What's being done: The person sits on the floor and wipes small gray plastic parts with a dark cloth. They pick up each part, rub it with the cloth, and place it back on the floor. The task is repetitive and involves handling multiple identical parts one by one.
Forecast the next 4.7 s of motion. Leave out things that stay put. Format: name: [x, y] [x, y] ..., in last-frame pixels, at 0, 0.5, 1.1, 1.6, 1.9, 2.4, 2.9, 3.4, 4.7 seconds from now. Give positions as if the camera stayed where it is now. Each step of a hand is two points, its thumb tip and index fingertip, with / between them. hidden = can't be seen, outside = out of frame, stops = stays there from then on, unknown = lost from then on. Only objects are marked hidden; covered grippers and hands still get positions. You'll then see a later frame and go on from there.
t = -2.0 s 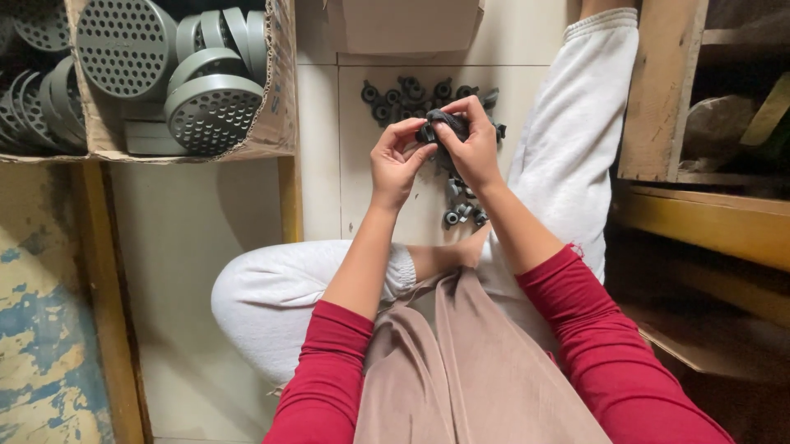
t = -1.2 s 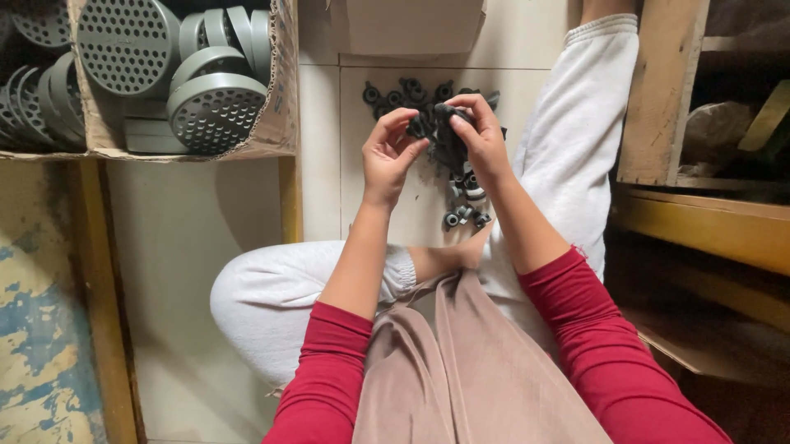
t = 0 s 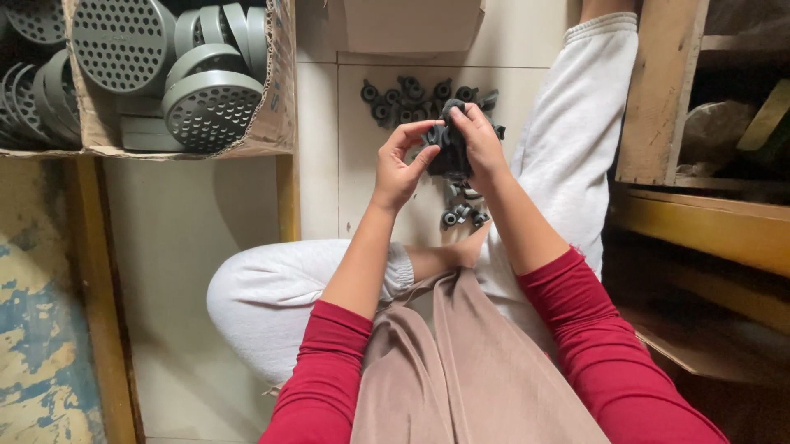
dark cloth: [451, 146] [454, 127] [437, 140] [446, 124] [453, 134] [458, 127] [453, 134] [441, 144] [450, 159]
small gray plastic part: [433, 133] [428, 136] [424, 123] [410, 121] [421, 128] [422, 130] [427, 135] [426, 128] [442, 135]
left hand: [440, 147]/[433, 121] [435, 142]/[426, 127] [425, 134]/[415, 127] [412, 133]/[403, 131] [421, 140]/[412, 136] [418, 142]/[413, 136] [423, 146]/[420, 139] [421, 137]/[416, 126] [448, 159]/[451, 143]
right hand: [455, 112]/[453, 113] [452, 109]/[465, 93] [433, 119]/[438, 106] [438, 130]/[430, 106] [439, 134]/[436, 122] [450, 127]/[445, 117] [443, 130]/[436, 126] [445, 126]/[430, 113] [449, 122]/[443, 124]

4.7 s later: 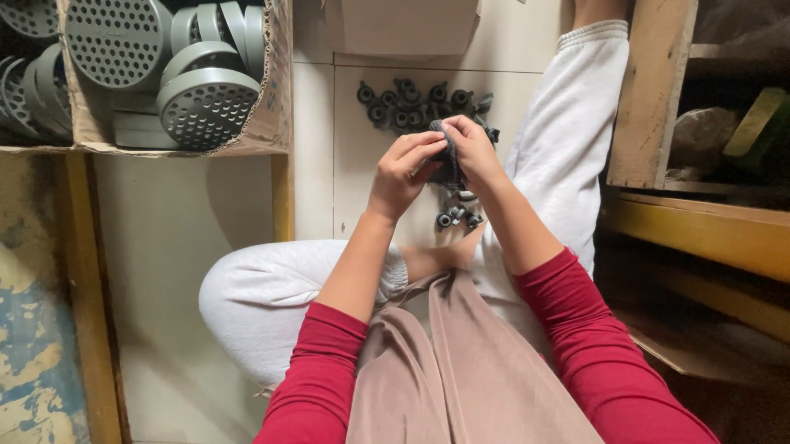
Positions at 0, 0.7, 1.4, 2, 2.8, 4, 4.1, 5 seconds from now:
dark cloth: [446, 160] [451, 168] [450, 151] outside [464, 132] [444, 116] [450, 110] [443, 122]
small gray plastic part: [438, 136] [432, 141] [420, 125] hidden hidden hidden hidden hidden
small gray plastic part: hidden hidden hidden hidden [420, 155] [432, 139] [437, 138] [419, 121]
left hand: [444, 159]/[448, 144] [435, 148]/[434, 124] [427, 142]/[409, 102] [429, 160]/[415, 131] [417, 163]/[412, 159] [423, 136]/[424, 124] [426, 140]/[433, 126] [422, 139]/[418, 120]
right hand: [446, 123]/[440, 125] [443, 114]/[438, 140] [434, 115]/[426, 117] outside [467, 129]/[451, 112] [442, 108]/[433, 98] [457, 94]/[446, 96] [430, 116]/[429, 104]

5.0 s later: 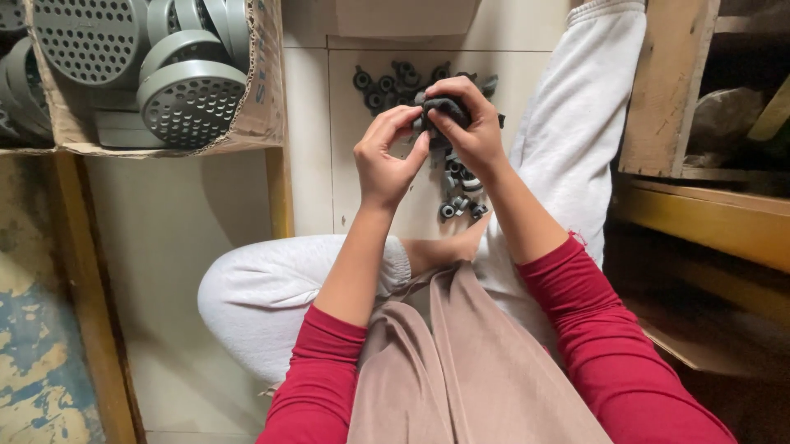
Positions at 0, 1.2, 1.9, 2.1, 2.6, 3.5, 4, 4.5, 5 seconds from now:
dark cloth: [447, 115] [442, 136] [436, 137] [435, 138] [436, 124] [433, 121] [452, 112] [434, 122] [439, 110]
small gray plastic part: [421, 113] [418, 117] [406, 111] [399, 112] [413, 117] [401, 111] [437, 121] [421, 128] [423, 122]
left hand: [425, 133]/[420, 113] [408, 123]/[409, 95] [410, 120]/[396, 97] [405, 118]/[386, 98] [426, 125]/[404, 111] [404, 119]/[389, 126] [438, 135]/[425, 110] [416, 127]/[419, 134] [431, 134]/[417, 124]
right hand: [433, 108]/[431, 96] [434, 102]/[432, 102] [426, 109]/[426, 124] [427, 105]/[426, 128] [433, 104]/[420, 113] [437, 109]/[425, 78] [450, 95]/[445, 99] [427, 112]/[427, 118] [432, 101]/[434, 106]

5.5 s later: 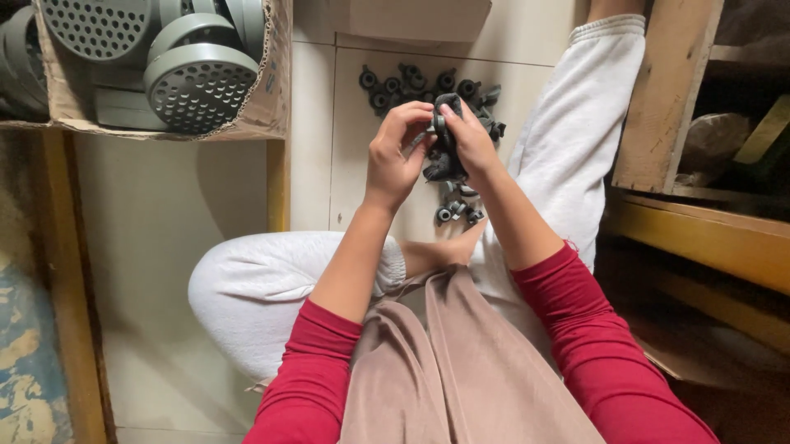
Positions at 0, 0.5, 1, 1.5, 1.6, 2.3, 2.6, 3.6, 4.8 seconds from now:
dark cloth: [446, 142] [438, 163] [461, 68] [440, 25] [450, 55] [453, 131] [429, 135] [446, 124] [442, 134]
small gray plastic part: [438, 125] [423, 127] [459, 25] hidden hidden hidden hidden hidden hidden
small gray plastic part: [379, 100] [379, 100] [379, 100] [370, 115] [372, 119] [394, 112] [430, 125] stops
left hand: [436, 132]/[431, 114] [428, 143]/[414, 117] [401, 144]/[390, 109] [384, 141]/[383, 110] [381, 142]/[380, 119] [400, 126]/[385, 103] [430, 132]/[423, 112] [429, 126]/[426, 116] [432, 132]/[433, 113]
right hand: [443, 111]/[437, 100] [422, 126]/[413, 119] [473, 8]/[445, 27] outside [433, 37]/[429, 30] [455, 119]/[454, 102] [448, 124]/[438, 87] [445, 108]/[427, 97] [443, 107]/[435, 97]

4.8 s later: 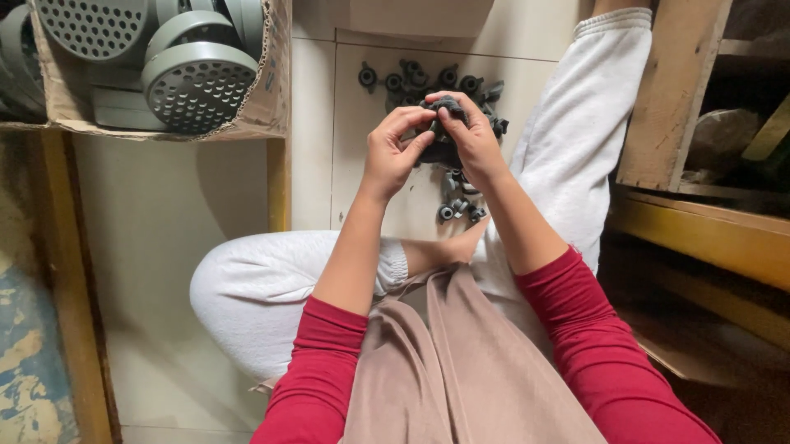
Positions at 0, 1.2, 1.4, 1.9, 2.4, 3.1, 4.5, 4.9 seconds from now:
dark cloth: [443, 132] [447, 122] [455, 118] [455, 112] [451, 128] [459, 120] [455, 138] [446, 145]
small gray plastic part: [431, 118] [423, 115] [430, 120] [440, 129] [441, 123] [433, 115] [447, 120] [437, 117]
left hand: [433, 130]/[434, 112] [418, 126]/[416, 121] [431, 133]/[425, 129] [442, 143]/[431, 124] [434, 139]/[431, 118] [436, 133]/[425, 107] [442, 136]/[441, 105] [427, 130]/[434, 102]
right hand: [444, 105]/[435, 94] [444, 115]/[435, 96] [457, 109]/[446, 99] [449, 103]/[440, 93] [448, 105]/[436, 93] [471, 90]/[455, 84] [459, 105]/[457, 106] [448, 106]/[439, 116]

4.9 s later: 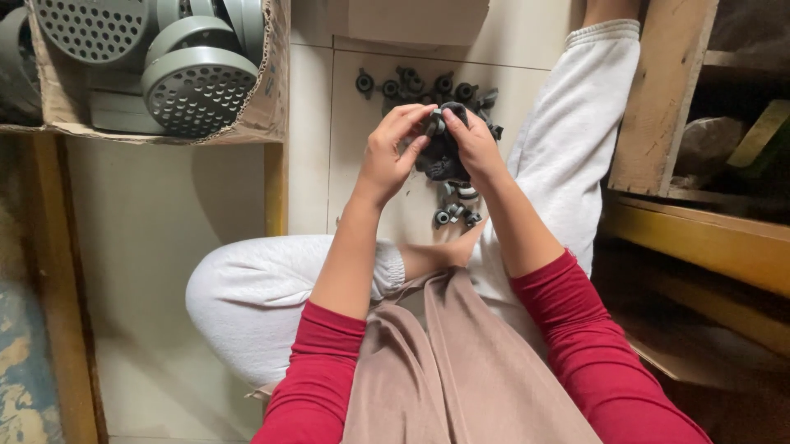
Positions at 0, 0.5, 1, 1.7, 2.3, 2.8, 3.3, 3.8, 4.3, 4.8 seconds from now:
dark cloth: [444, 148] [438, 151] [440, 115] [444, 85] [450, 141] [406, 199] [405, 174] [382, 163] [389, 146] [390, 142]
small gray plastic part: [436, 121] [432, 111] [447, 64] hidden hidden hidden hidden hidden hidden hidden
small gray plastic part: [364, 83] [364, 83] [364, 83] [366, 93] [383, 105] [397, 180] [394, 169] [371, 143] [376, 139] [364, 131]
left hand: [426, 133]/[433, 105] [424, 130]/[419, 102] [399, 117]/[379, 87] [375, 127]/[376, 92] [390, 120]/[374, 99] [397, 199]/[398, 177] [391, 178]/[388, 157] [372, 159]/[362, 140] [378, 153]/[366, 140] [371, 146]/[352, 134]
right hand: [447, 110]/[437, 120] [422, 118]/[427, 119] [459, 64]/[445, 72] [446, 85]/[432, 67] [447, 134]/[434, 117] [416, 166]/[386, 173] [406, 131]/[395, 152] [385, 139]/[366, 116] [388, 127]/[374, 106] [390, 135]/[389, 116]

